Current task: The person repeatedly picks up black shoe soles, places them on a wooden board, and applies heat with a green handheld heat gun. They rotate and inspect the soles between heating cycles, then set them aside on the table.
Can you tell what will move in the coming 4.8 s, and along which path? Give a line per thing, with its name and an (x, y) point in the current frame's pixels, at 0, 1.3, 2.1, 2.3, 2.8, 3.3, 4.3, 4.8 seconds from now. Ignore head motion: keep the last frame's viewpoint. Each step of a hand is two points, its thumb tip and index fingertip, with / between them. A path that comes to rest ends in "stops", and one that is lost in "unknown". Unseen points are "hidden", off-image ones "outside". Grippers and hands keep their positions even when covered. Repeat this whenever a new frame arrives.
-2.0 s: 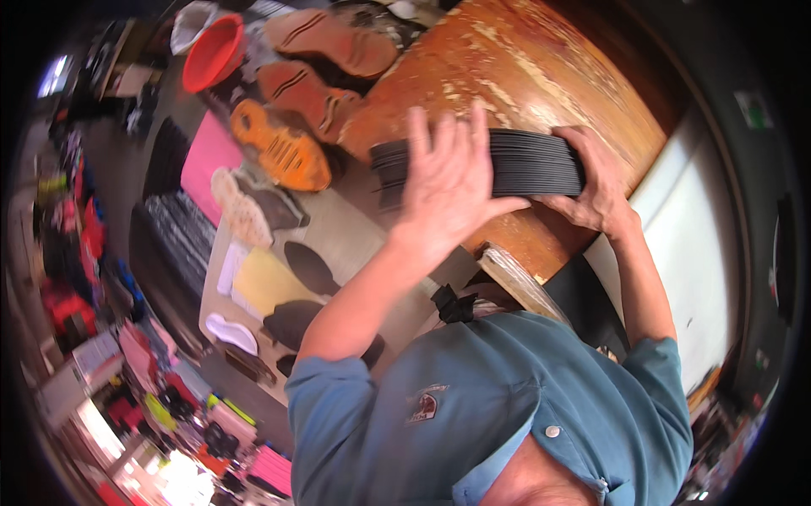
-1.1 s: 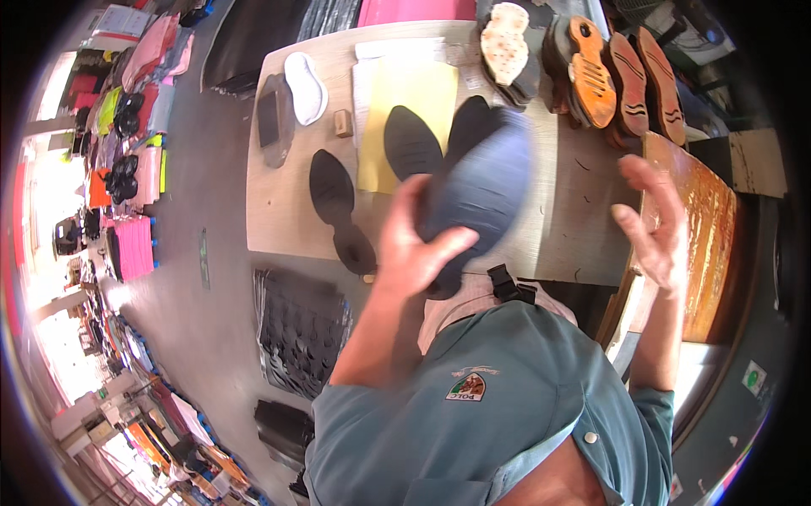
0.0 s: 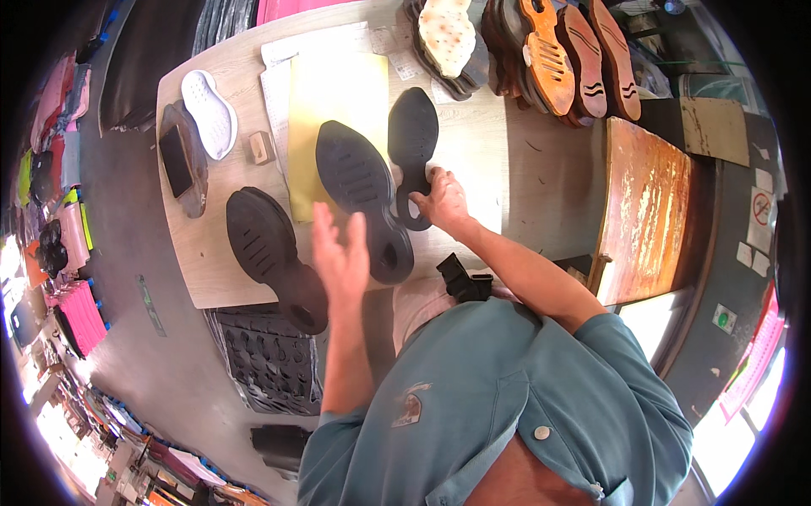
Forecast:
single black shoe sole: (413, 154) (366, 191) (361, 190) (361, 192) (362, 196) (362, 198) (363, 195) (375, 198)
left hand: (350, 220)/(322, 205) (345, 208)/(336, 195) (330, 197)/(316, 182) (330, 199)/(316, 183) (334, 206)/(318, 190) (329, 207)/(319, 187) (345, 214)/(334, 201) (349, 223)/(334, 204)
right hand: (411, 191)/(432, 176) (387, 239)/(407, 236) (388, 213)/(396, 165) (390, 211)/(401, 173) (395, 225)/(404, 184) (412, 257)/(427, 255) (411, 245)/(418, 246) (428, 241)/(431, 246)

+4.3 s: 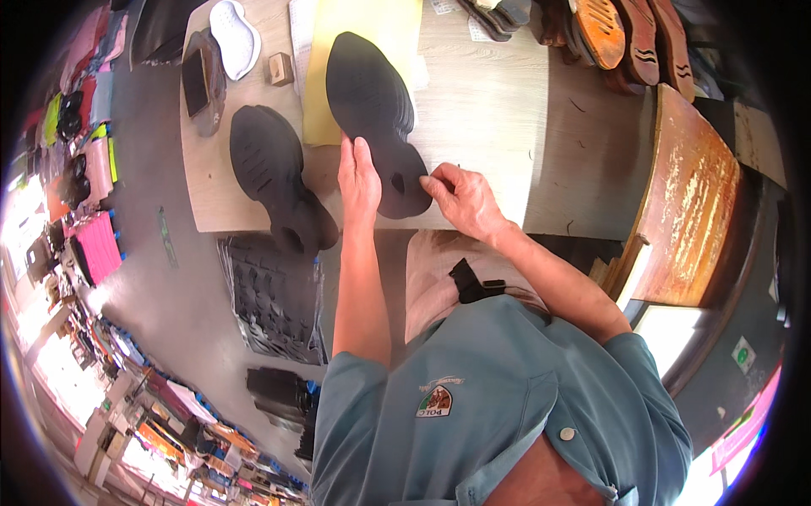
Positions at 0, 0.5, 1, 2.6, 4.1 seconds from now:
single black shoe sole: (378, 120) (394, 123) (406, 123) (382, 127) (379, 121)
left hand: (357, 139)/(350, 128) (358, 146)/(347, 128) (349, 164)/(354, 142) (350, 147)/(337, 126) (343, 154)/(343, 131)
right hand: (424, 182)/(434, 187) (443, 177)/(446, 184) (456, 185)/(439, 182) (431, 131)/(440, 105) (405, 179)/(433, 135)

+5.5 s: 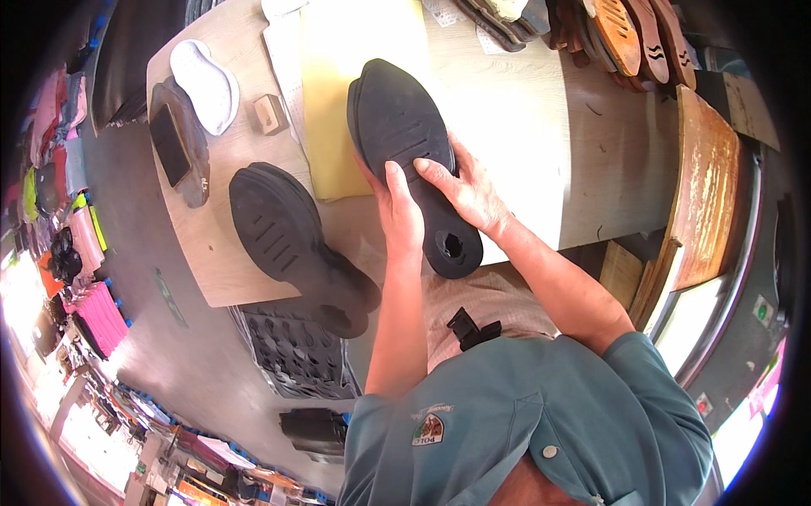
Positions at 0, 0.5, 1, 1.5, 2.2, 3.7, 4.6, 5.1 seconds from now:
stack of black shoe soles: (412, 158) (444, 170) (637, 194) (725, 244) (718, 235) (703, 247) (723, 233) (722, 229)
left hand: (385, 160)/(360, 145) (454, 199)/(381, 162) (635, 257)/(599, 129) (705, 250)/(750, 229) (694, 248)/(740, 228) (704, 258)/(697, 201) (697, 226)/(736, 202) (693, 223)/(741, 200)
right hand: (419, 163)/(437, 131) (480, 187)/(460, 151) (648, 261)/(631, 188) (740, 281)/(738, 252) (727, 258)/(732, 235) (720, 273)/(718, 222) (711, 271)/(738, 231) (710, 256)/(743, 240)

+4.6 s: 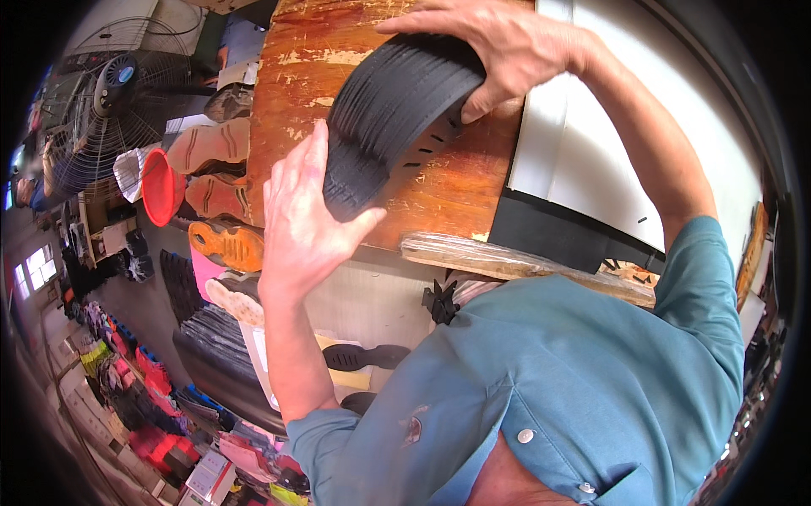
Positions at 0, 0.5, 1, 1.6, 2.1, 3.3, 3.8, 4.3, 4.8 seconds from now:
stack of black shoe soles: (387, 120) (383, 116) (395, 106) (391, 134) (451, 154) (523, 146) (470, 167) (504, 178) (506, 179)
left hand: (372, 213)/(321, 122) (389, 173)/(316, 95) (388, 172)/(327, 99) (397, 182)/(341, 112) (421, 205)/(422, 153) (519, 227)/(483, 159) (461, 219)/(470, 159) (515, 214)/(485, 160) (543, 237)/(500, 171)
right hand: (472, 113)/(394, 30) (446, 114)/(397, 26) (451, 51)/(437, 4) outside/(414, 26) (531, 104)/(466, 98) (610, 165)/(543, 98) (551, 164)/(568, 99) (552, 220)/(558, 165) (556, 208)/(551, 211)

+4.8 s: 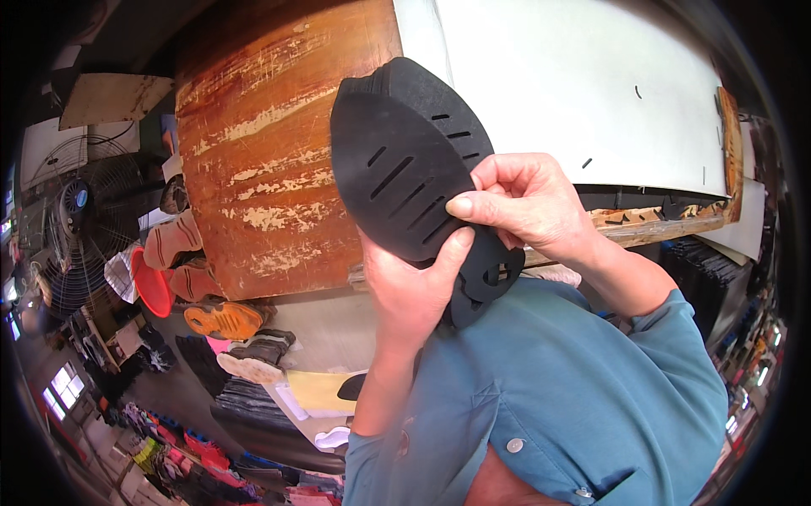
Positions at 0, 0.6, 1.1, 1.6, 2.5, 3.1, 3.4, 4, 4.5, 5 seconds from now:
stack of black shoe soles: (408, 190) (406, 194) (408, 208) (401, 206) (407, 199) (370, 202) (342, 202) (356, 126) (363, 135) (372, 140)
single black slotted shoe sole: (456, 139) (534, 116) (434, 178) (414, 180) (409, 192) hidden hidden hidden hidden hidden
left hand: (466, 232)/(401, 183) (429, 223)/(358, 169) (429, 221)/(354, 175) (405, 218)/(356, 173) (419, 220)/(360, 170) (342, 247)/(362, 177) (313, 251)/(330, 176) (383, 174)/(295, 120) (308, 202)/(300, 159) (343, 191)/(304, 160)
right hand: (458, 203)/(461, 204) (539, 147)/(556, 162) (462, 135)/(470, 87) (448, 193)/(453, 117) (428, 149)/(435, 109) (465, 117)/(413, 118) (407, 145)/(402, 114) (403, 118)/(420, 53) (412, 114)/(440, 50) (409, 119)/(439, 54)

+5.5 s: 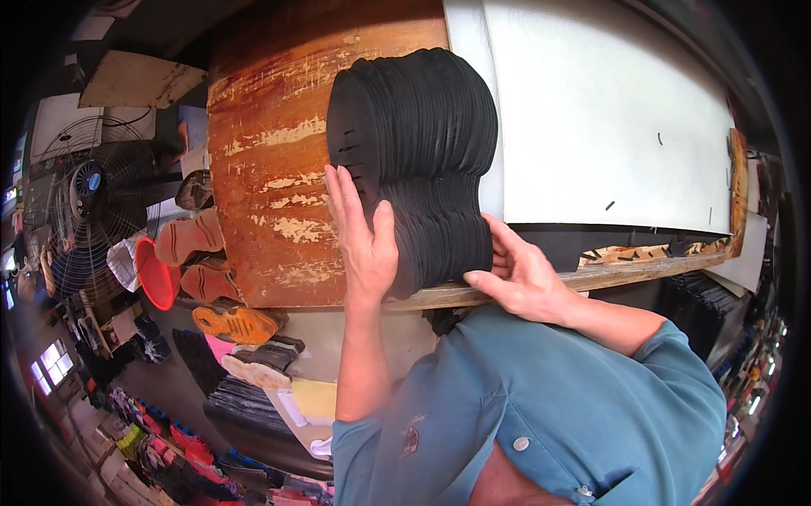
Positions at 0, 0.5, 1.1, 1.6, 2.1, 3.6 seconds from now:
stack of black shoe soles: (418, 171) (421, 168) (397, 171) (389, 173) (380, 174) (382, 162)
left hand: (382, 203)/(341, 166) (387, 177)/(336, 135) (410, 155)/(361, 107) (442, 153)/(398, 94) unknown
right hand: (471, 270)/(475, 219) (470, 263)/(470, 231) (471, 261)/(469, 241) (472, 271)/(467, 248) (470, 267)/(466, 251) unknown

